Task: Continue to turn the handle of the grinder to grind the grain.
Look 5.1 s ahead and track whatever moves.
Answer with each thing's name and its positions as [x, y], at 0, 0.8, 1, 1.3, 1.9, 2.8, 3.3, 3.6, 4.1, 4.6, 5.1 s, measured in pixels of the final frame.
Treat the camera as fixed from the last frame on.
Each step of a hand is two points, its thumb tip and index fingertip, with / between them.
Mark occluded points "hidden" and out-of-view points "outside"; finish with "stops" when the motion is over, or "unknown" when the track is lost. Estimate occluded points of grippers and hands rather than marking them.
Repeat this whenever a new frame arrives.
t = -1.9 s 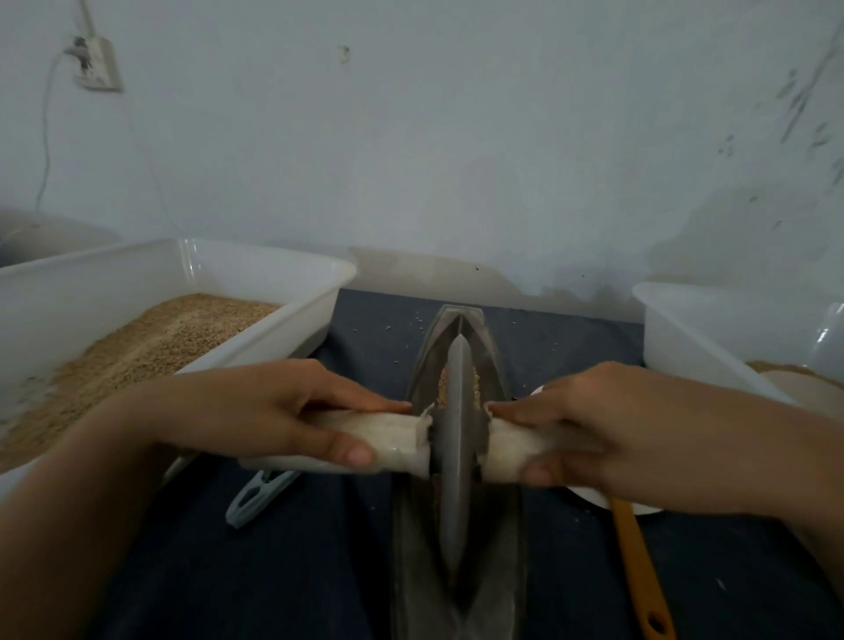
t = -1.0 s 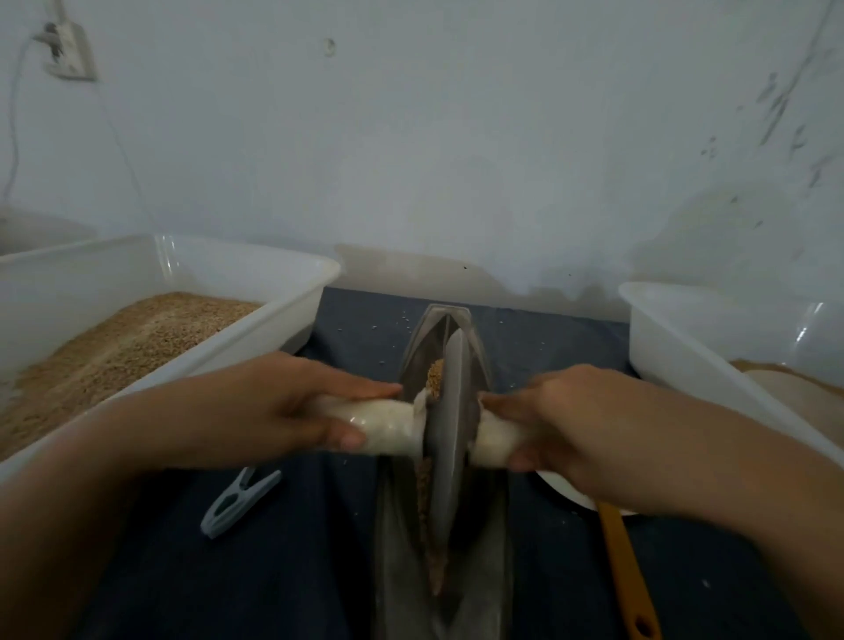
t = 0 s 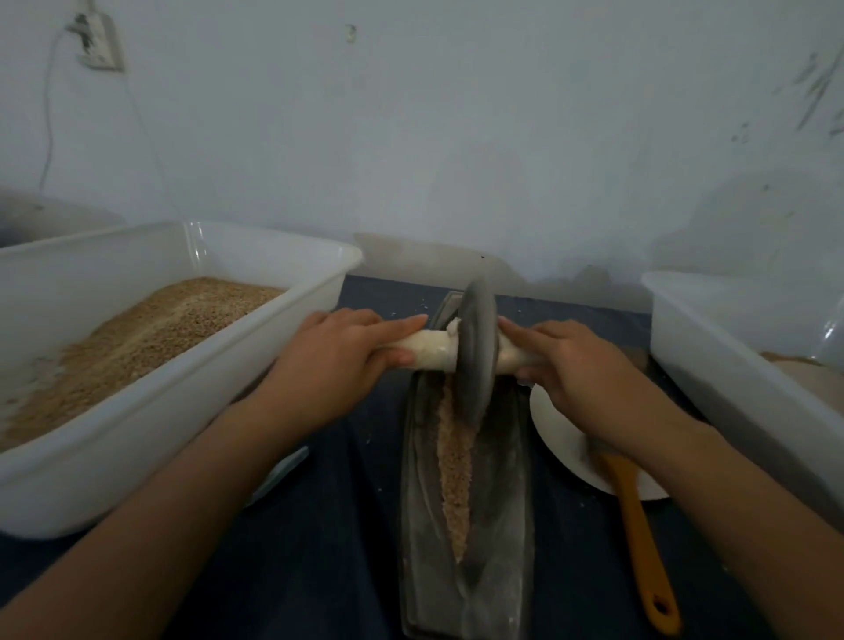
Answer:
metal grinding wheel with white-wrapped handles: [476, 352] [475, 361] [475, 413] [476, 390] [474, 432] [473, 400] [471, 406] [471, 398] [476, 403] [471, 352] [472, 415]
left hand: [411, 343]/[431, 297] [408, 361]/[433, 309] [393, 415]/[438, 368] [408, 390]/[443, 346] [381, 430]/[434, 388] [401, 404]/[436, 369] [387, 416]/[431, 376] [398, 402]/[435, 364] [430, 408]/[438, 372] [431, 351]/[428, 315] [414, 414]/[448, 385]
right hand: [509, 357]/[491, 296] [505, 365]/[485, 303] [505, 423]/[462, 356] [509, 396]/[475, 339] [516, 462]/[464, 397] [511, 410]/[470, 359] [506, 420]/[462, 361] [507, 410]/[468, 350] [509, 413]/[469, 361] [512, 356]/[492, 294] [515, 427]/[462, 374]

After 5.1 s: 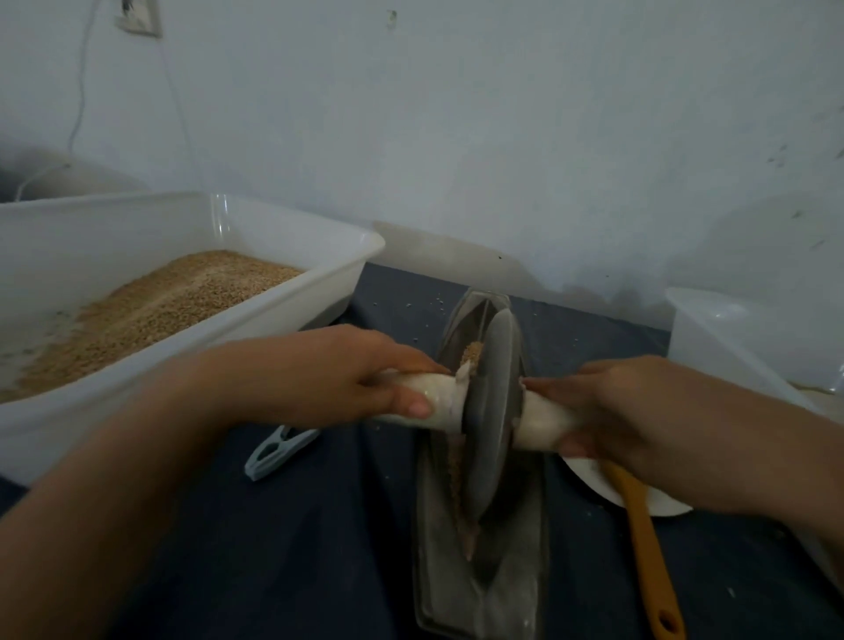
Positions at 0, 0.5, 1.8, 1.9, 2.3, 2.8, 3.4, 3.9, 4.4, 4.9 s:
metal grinding wheel with white-wrapped handles: [491, 412] [490, 387] [489, 351] [488, 353] [486, 418] [490, 378] [495, 354] [484, 408] [489, 399] [498, 353]
left hand: [435, 404]/[468, 379] [435, 382]/[473, 336] [436, 347]/[464, 295] [434, 351]/[469, 299] [405, 416]/[467, 379] [424, 381]/[468, 334] [433, 341]/[463, 302] [415, 408]/[452, 388] [422, 401]/[464, 355] [438, 341]/[467, 296]
right hand: [533, 428]/[484, 369] [527, 399]/[492, 336] [530, 364]/[512, 301] [528, 367]/[510, 303] [534, 437]/[480, 379] [526, 395]/[497, 327] [533, 370]/[514, 309] [526, 415]/[483, 348] [526, 409]/[484, 342] [534, 369]/[515, 307]

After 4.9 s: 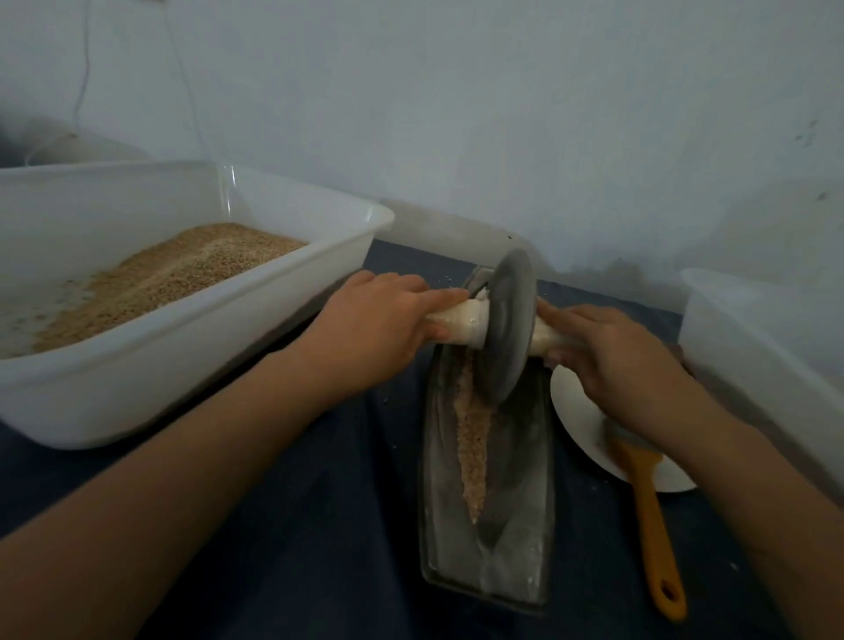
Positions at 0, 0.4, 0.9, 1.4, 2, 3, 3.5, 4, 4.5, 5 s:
metal grinding wheel with white-wrapped handles: [508, 327] [494, 396] [498, 342] [498, 344] [492, 385] [497, 324] [489, 386] [498, 357] [498, 325] [490, 376]
left hand: [448, 314]/[478, 269] [412, 396]/[472, 361] [443, 331]/[476, 284] [438, 330]/[464, 298] [424, 386]/[476, 341] [432, 305]/[447, 265] [420, 383]/[439, 374] [440, 363]/[441, 329] [447, 325]/[427, 291] [420, 360]/[390, 368]
right hand: [543, 344]/[527, 282] [539, 411]/[485, 327] [531, 352]/[509, 288] [533, 344]/[505, 284] [531, 392]/[487, 313] [535, 330]/[521, 266] [528, 394]/[483, 314] [527, 372]/[501, 301] [540, 335]/[528, 266] [534, 385]/[493, 307]

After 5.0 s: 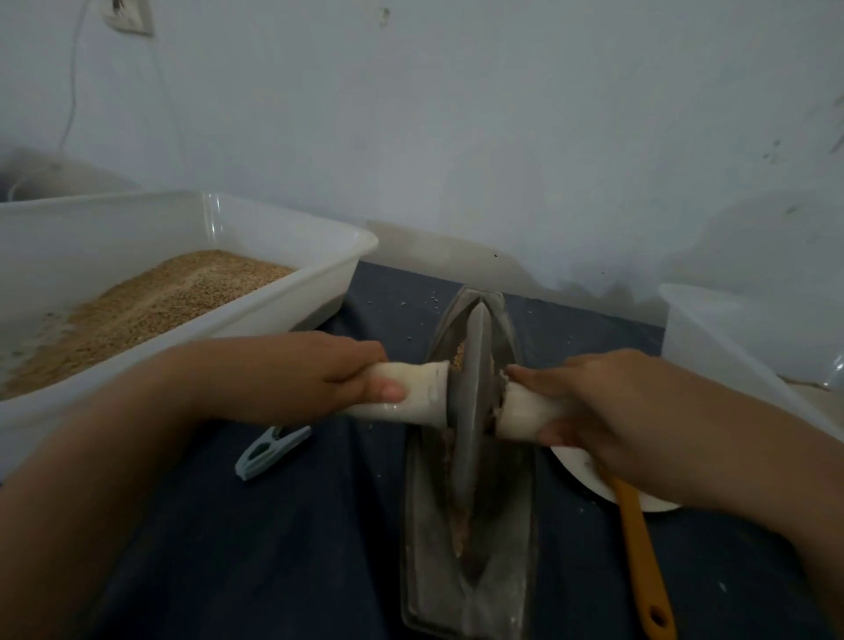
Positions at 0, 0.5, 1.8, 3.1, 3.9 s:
metal grinding wheel with white-wrapped handles: [471, 402] [481, 387] [485, 356] [485, 371] [486, 366]
left hand: [399, 390]/[372, 397] [411, 379]/[392, 370] [430, 351]/[415, 323] [432, 364]/[409, 346] [432, 359]/[408, 351]
right hand: [516, 410]/[473, 332] [517, 397]/[483, 334] [522, 366]/[506, 298] [529, 382]/[500, 319] [531, 371]/[499, 314]

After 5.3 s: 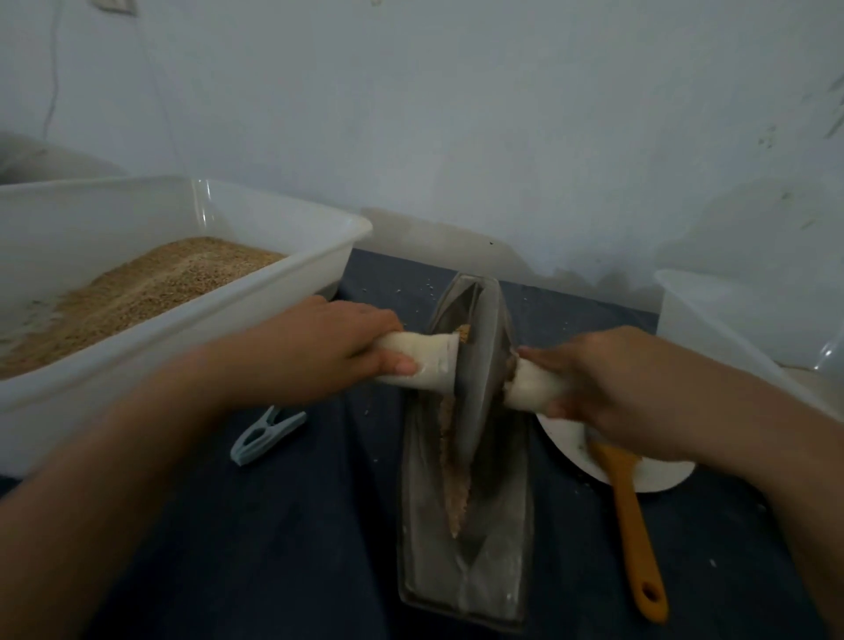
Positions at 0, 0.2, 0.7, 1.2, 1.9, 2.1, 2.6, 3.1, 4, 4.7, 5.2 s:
metal grinding wheel with white-wrapped handles: [480, 372] [481, 330] [478, 386] [478, 370] [477, 358] [469, 401] [477, 346] [479, 347] [477, 342] [483, 340] [476, 380]
left hand: [428, 357]/[400, 354] [430, 327]/[416, 295] [404, 373]/[394, 377] [416, 359]/[401, 359] [422, 351]/[407, 340] [391, 391]/[387, 401] [425, 343]/[418, 311] [419, 336]/[408, 326] [428, 335]/[428, 297] [430, 335]/[431, 297] [417, 385]/[412, 367]
right hand: [528, 390]/[485, 325] [527, 345]/[511, 282] [528, 408]/[479, 349] [523, 387]/[483, 323] [521, 375]/[489, 309] [535, 437]/[479, 368] [520, 366]/[496, 302] [524, 356]/[495, 298] [521, 358]/[501, 296] [528, 358]/[507, 298] [531, 402]/[482, 347]

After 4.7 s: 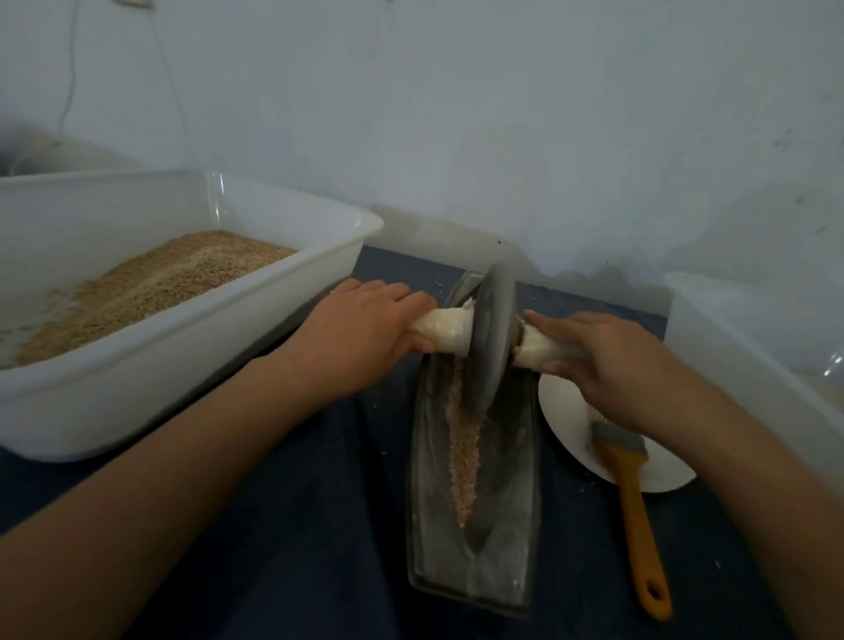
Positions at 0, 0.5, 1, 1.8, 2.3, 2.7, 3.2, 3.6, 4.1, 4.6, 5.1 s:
metal grinding wheel with white-wrapped handles: [492, 338] [485, 376] [489, 383] [487, 398] [488, 343] [486, 381] [485, 375] [487, 345] [488, 397] [489, 344] [484, 363]
left hand: [440, 331]/[441, 293] [427, 380]/[422, 362] [428, 389]/[461, 356] [417, 400]/[459, 370] [430, 343]/[447, 302] [423, 380]/[444, 367] [423, 382]/[459, 345] [431, 342]/[449, 299] [423, 401]/[473, 357] [434, 342]/[459, 295] [424, 363]/[455, 326]
right hand: [536, 356]/[516, 296] [540, 399]/[491, 344] [536, 407]/[490, 344] [542, 422]/[488, 363] [528, 354]/[507, 288] [533, 389]/[483, 326] [531, 388]/[487, 323] [536, 350]/[506, 284] [531, 422]/[481, 345] [527, 358]/[504, 286] [527, 370]/[492, 300]

